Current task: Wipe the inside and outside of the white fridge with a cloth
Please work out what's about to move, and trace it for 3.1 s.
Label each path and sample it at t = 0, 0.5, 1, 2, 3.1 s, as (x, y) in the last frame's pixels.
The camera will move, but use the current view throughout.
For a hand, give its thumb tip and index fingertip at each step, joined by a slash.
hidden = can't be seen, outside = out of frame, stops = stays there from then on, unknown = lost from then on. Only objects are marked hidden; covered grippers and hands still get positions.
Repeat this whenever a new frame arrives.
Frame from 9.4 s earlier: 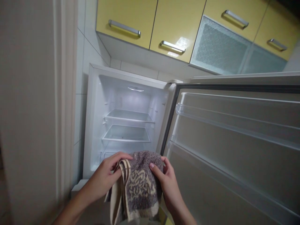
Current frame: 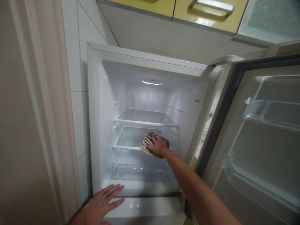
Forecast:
brown patterned cloth: (154, 145) (157, 134) (128, 130) (143, 145) (138, 132)
left hand: (105, 224)/(124, 201) (113, 211)/(124, 201) (112, 209)/(124, 198) outside/(124, 199) (113, 222)/(124, 199)
right hand: (145, 147)/(149, 140) (151, 133)/(155, 130) (120, 131)/(122, 127) (138, 156)/(136, 138) (131, 131)/(132, 127)

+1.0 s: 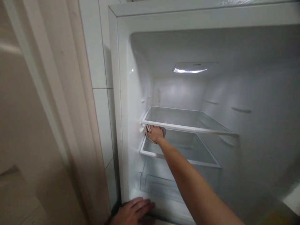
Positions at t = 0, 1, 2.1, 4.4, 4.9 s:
brown patterned cloth: (155, 133) (177, 155) (166, 135) (193, 152) (200, 145)
left hand: (141, 224)/(154, 216) outside/(155, 219) outside/(155, 221) outside/(154, 218) outside/(153, 219)
right hand: (145, 133)/(148, 127) (169, 166)/(165, 143) (157, 133)/(158, 128) (179, 148)/(183, 145) (187, 138)/(190, 139)

